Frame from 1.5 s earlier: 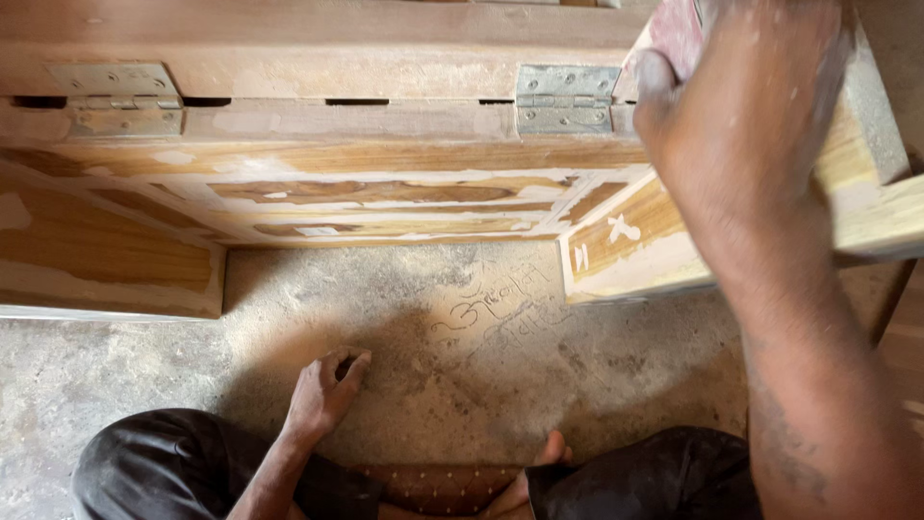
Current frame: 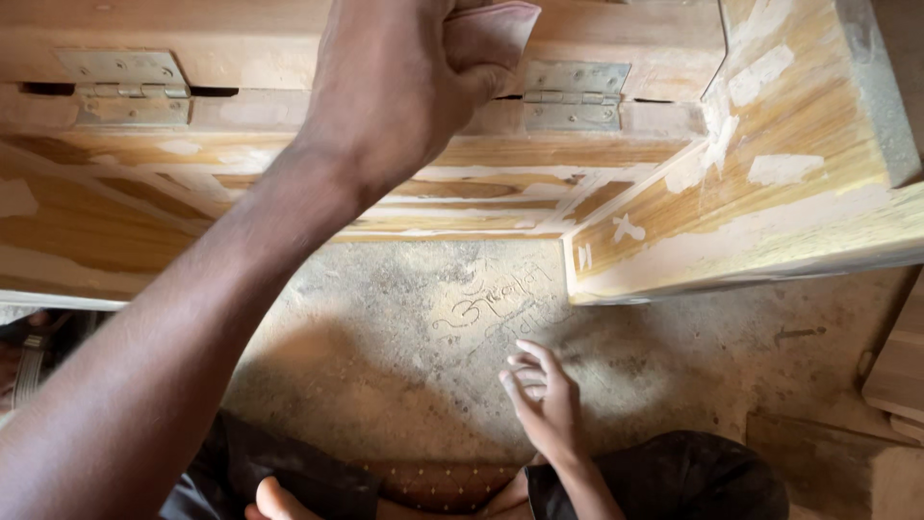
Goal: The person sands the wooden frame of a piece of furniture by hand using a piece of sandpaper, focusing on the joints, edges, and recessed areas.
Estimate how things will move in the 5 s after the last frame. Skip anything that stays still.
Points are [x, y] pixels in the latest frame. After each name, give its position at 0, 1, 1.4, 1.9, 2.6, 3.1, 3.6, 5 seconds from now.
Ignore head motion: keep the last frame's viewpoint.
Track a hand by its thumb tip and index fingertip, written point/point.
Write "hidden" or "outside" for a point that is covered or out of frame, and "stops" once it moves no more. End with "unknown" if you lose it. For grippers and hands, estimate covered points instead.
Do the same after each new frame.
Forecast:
folded piece of reddish sandpaper: [494, 35] [506, 27] [505, 37] [509, 38] [509, 50] [513, 34] [511, 42] [518, 27]
left hand: [504, 69]/[497, 35] [503, 48]/[484, 64] [513, 45]/[502, 51] [508, 61]/[484, 76] [506, 93]/[495, 66] [509, 46]/[508, 34] [499, 89]/[485, 59] [513, 59]/[511, 23]
right hand: [505, 376]/[519, 343] [483, 393]/[489, 361] [480, 390]/[486, 355] [478, 384]/[483, 354] [472, 395]/[480, 364] stops

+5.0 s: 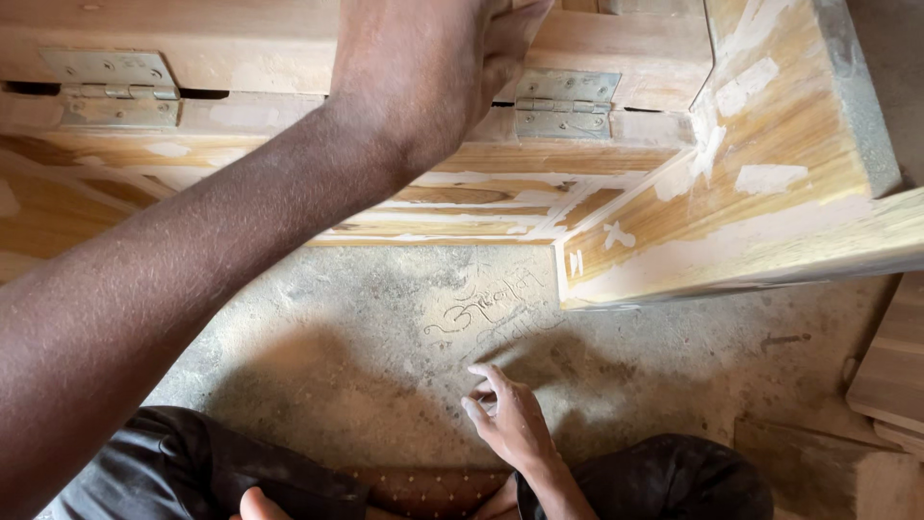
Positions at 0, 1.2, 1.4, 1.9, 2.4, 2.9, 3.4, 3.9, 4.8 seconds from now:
folded piece of reddish sandpaper: [515, 32] [515, 28] [522, 20] [509, 50] [507, 49] [514, 14] outside [551, 225] [520, 294]
left hand: [510, 63]/[509, 28] [495, 66]/[482, 56] [495, 45]/[486, 49] [516, 66]/[495, 49] [500, 72]/[485, 47] [493, 34]/[491, 43] [498, 12]/[468, 31] [528, 142]/[496, 94] [506, 230]/[488, 201]
right hand: [466, 400]/[472, 366] [466, 400]/[472, 367] [464, 400]/[471, 367] [464, 403]/[472, 371] [464, 403]/[470, 369] [472, 382]/[478, 348] [545, 214]/[627, 144] [562, 243]/[558, 233] [511, 311]/[529, 297]

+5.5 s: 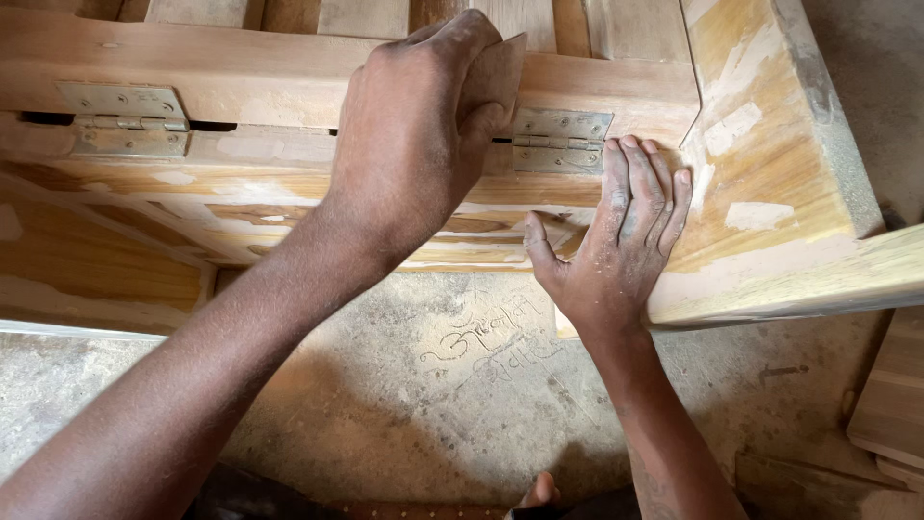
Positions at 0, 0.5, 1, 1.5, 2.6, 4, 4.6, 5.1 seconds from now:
folded piece of reddish sandpaper: [494, 78] [501, 80] [506, 93] [505, 79] [507, 99] [642, 115] [640, 102] [640, 107]
left hand: [495, 111]/[488, 62] [496, 106]/[476, 88] [499, 114]/[484, 91] [488, 102]/[480, 82] [489, 112]/[470, 113] [487, 361]/[499, 333] [331, 398]/[332, 384] [404, 398]/[413, 387]
right hand: [535, 205]/[614, 145] [536, 207]/[610, 150] [536, 205]/[609, 150] [537, 207]/[609, 148] [532, 203]/[609, 146] [628, 144]/[657, 76] [631, 138]/[674, 56] [630, 147]/[660, 73]

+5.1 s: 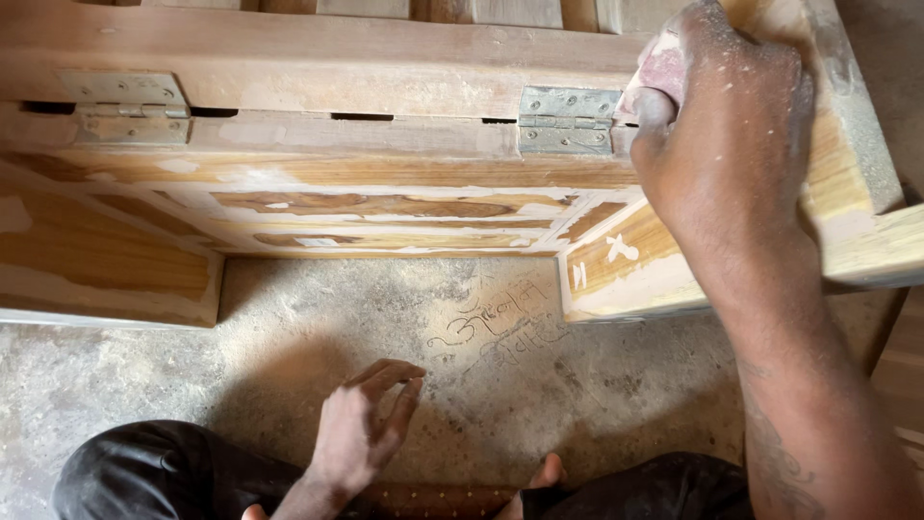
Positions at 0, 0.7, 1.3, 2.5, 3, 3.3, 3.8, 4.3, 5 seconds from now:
folded piece of reddish sandpaper: [654, 75] [649, 87] [542, 225] [206, 178] [205, 168] [188, 182] [230, 145] [225, 151] [224, 155]
left hand: [411, 386]/[421, 375] [399, 407]/[404, 391] [406, 393]/[391, 352] [203, 170]/[196, 134] [197, 169]/[200, 142] [184, 168]/[187, 132] [219, 152]/[208, 120] [217, 155]/[204, 118] [220, 162]/[215, 123]
right hand: [642, 119]/[677, 35] [644, 108]/[652, 73] [523, 242]/[521, 209] [440, 438]/[441, 406] [436, 421]/[437, 396] [433, 421]/[435, 396] [431, 419]/[432, 395] stops

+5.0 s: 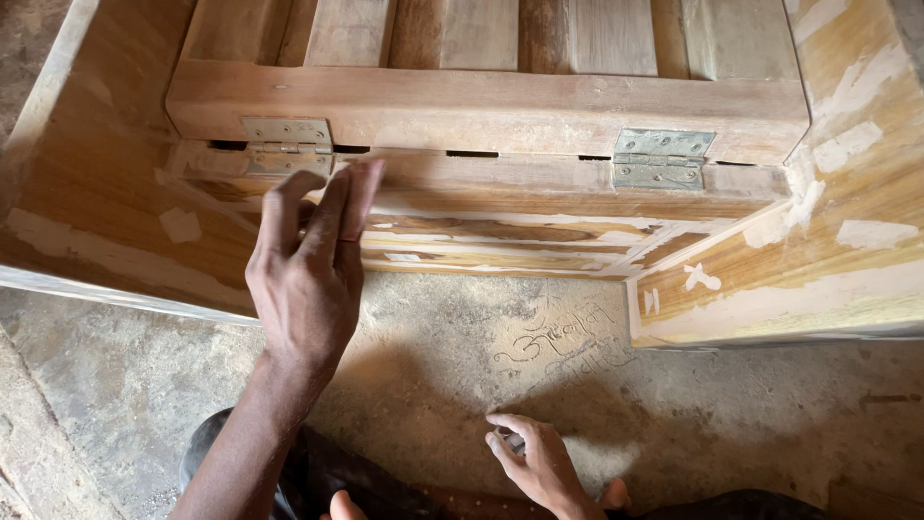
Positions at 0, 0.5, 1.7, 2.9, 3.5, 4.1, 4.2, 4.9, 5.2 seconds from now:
folded piece of reddish sandpaper: [360, 198] [360, 192] [362, 189] [364, 181] [356, 182] [353, 193] [354, 171] [349, 187] [356, 184]
left hand: [356, 203]/[356, 171] [358, 210]/[330, 162] [349, 229]/[325, 169] [353, 203]/[329, 154] [348, 211]/[326, 167] [343, 220]/[322, 172] [342, 197]/[325, 160] [337, 223]/[326, 172] [343, 217]/[327, 166]
right hand: [489, 437]/[488, 415] [488, 440]/[488, 416] [560, 234]/[611, 75] [554, 233]/[604, 78] [554, 227]/[605, 76] stops

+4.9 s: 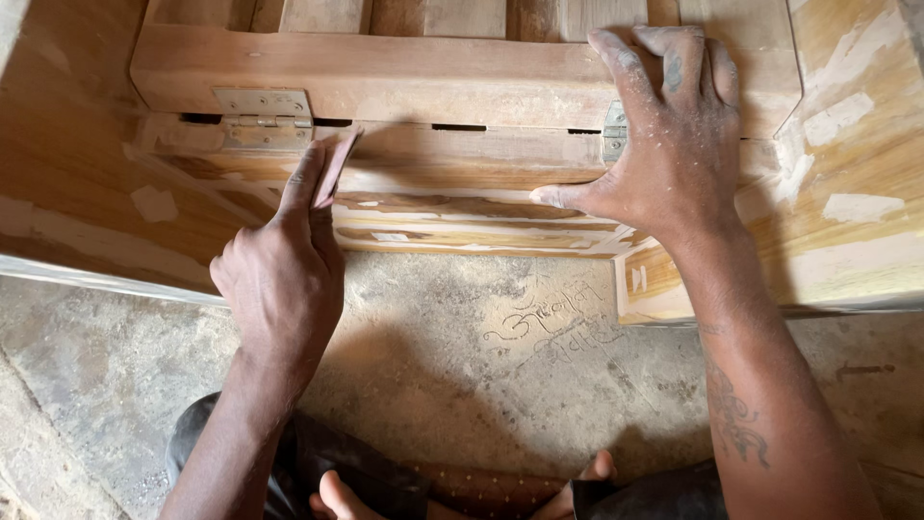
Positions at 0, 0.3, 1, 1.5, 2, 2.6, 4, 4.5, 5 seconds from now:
folded piece of reddish sandpaper: [333, 166] [341, 162] [340, 145] [344, 149] [330, 165] [393, 337] [318, 77] [324, 100] [330, 77]
left hand: [322, 203]/[308, 150] [328, 197]/[310, 144] [329, 171]/[314, 132] [326, 179]/[317, 141] [315, 192]/[306, 156] [374, 362]/[369, 303] [230, 388]/[215, 370] [301, 86]/[307, 31] [296, 48]/[298, 49]
right hand: [545, 204]/[597, 42] [548, 206]/[601, 48] [547, 208]/[598, 48] [548, 205]/[598, 52] [542, 209]/[595, 50] [386, 354]/[374, 336] [307, 91]/[334, 85] [312, 117]/[334, 97] [314, 98]/[343, 82]

